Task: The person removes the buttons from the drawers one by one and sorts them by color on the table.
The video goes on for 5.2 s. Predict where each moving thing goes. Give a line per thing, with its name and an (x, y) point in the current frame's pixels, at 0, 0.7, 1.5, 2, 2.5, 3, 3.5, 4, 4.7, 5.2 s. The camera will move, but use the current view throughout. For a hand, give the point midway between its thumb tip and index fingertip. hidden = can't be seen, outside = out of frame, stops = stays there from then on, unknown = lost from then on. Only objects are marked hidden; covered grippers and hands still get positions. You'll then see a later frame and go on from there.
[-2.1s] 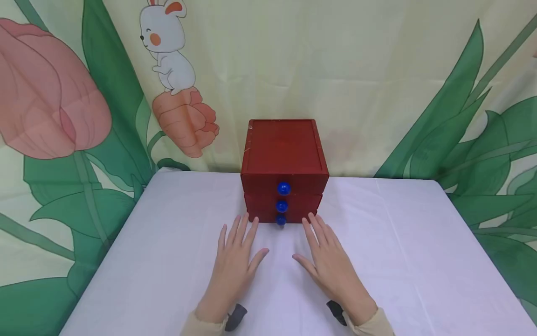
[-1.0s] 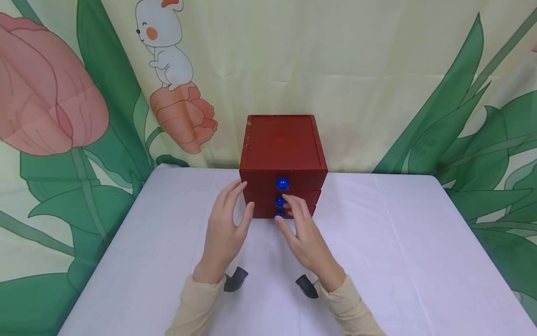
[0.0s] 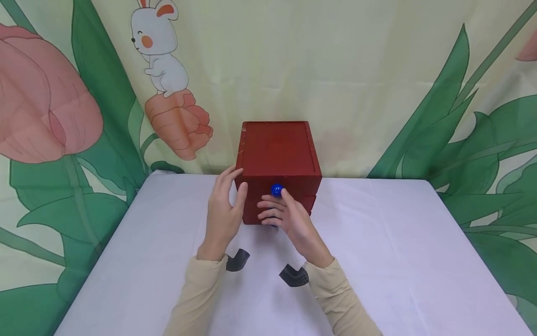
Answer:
red drawer with blue knob: (278, 186) (278, 186) (278, 190) (278, 196) (278, 199) (279, 201) (279, 204) (279, 208) (280, 213) (281, 215)
right hand: (273, 194) (273, 192) (274, 199) (275, 207) (275, 214) (276, 218) (276, 223) (277, 231) (278, 240) (279, 245)

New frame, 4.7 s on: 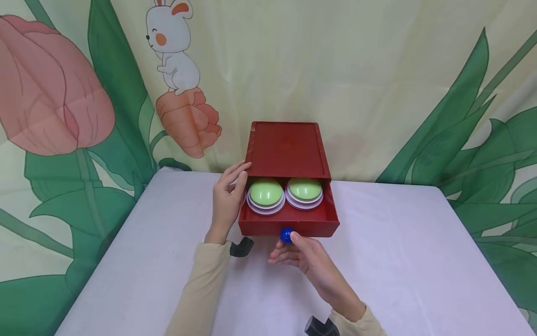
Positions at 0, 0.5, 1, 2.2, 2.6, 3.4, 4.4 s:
red drawer with blue knob: (289, 214) (289, 216) (289, 218) (289, 223) stops
right hand: (286, 241) (286, 246) (286, 252) (286, 262) (285, 264) (302, 262) (328, 253)

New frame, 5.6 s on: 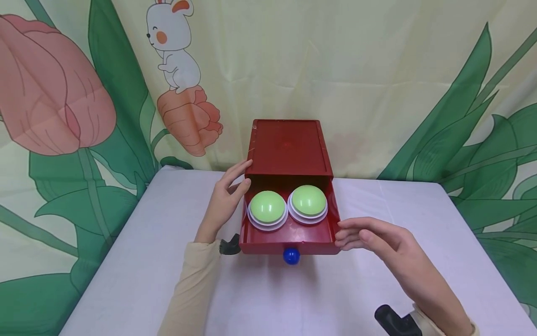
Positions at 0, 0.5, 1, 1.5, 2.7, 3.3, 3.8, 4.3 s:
right hand: (354, 231) (343, 213) (330, 205) (317, 200) (303, 207) stops

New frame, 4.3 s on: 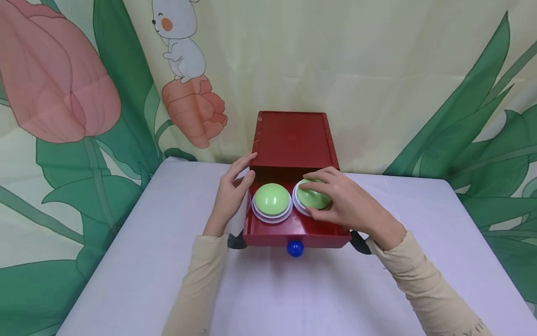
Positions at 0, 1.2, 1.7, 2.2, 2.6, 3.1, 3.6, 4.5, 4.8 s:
green button with white base: (312, 195) (323, 185) (343, 181) (356, 182) (362, 185) (363, 192) (357, 196) (351, 199) (350, 200)
right hand: (306, 202) (321, 188) (341, 186) (354, 188) (362, 187) (363, 194) (354, 197) (346, 198) (345, 200)

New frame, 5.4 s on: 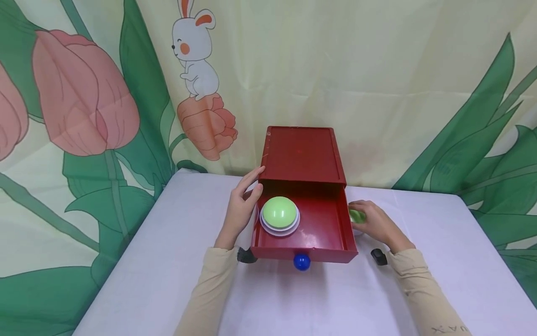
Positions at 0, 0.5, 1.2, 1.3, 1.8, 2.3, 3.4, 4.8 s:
right hand: (352, 217) (353, 216) (359, 205) (360, 204) (359, 198) (334, 195) (283, 209) (278, 219)

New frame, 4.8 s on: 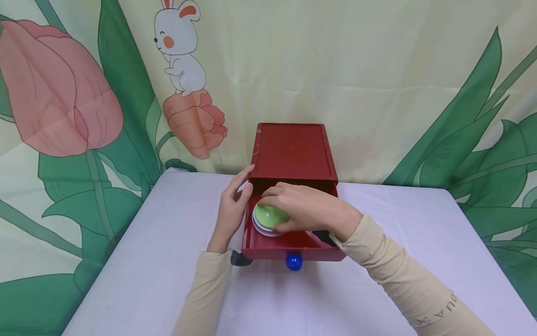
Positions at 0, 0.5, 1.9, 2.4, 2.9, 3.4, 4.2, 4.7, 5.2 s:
green button with white base: (271, 217) (281, 212) (340, 193) (359, 193) (372, 193) (374, 197) (379, 203) (380, 209) (378, 214)
right hand: (269, 219) (280, 215) (344, 198) (364, 195) (377, 196) (377, 198) (381, 203) (381, 209) (379, 214)

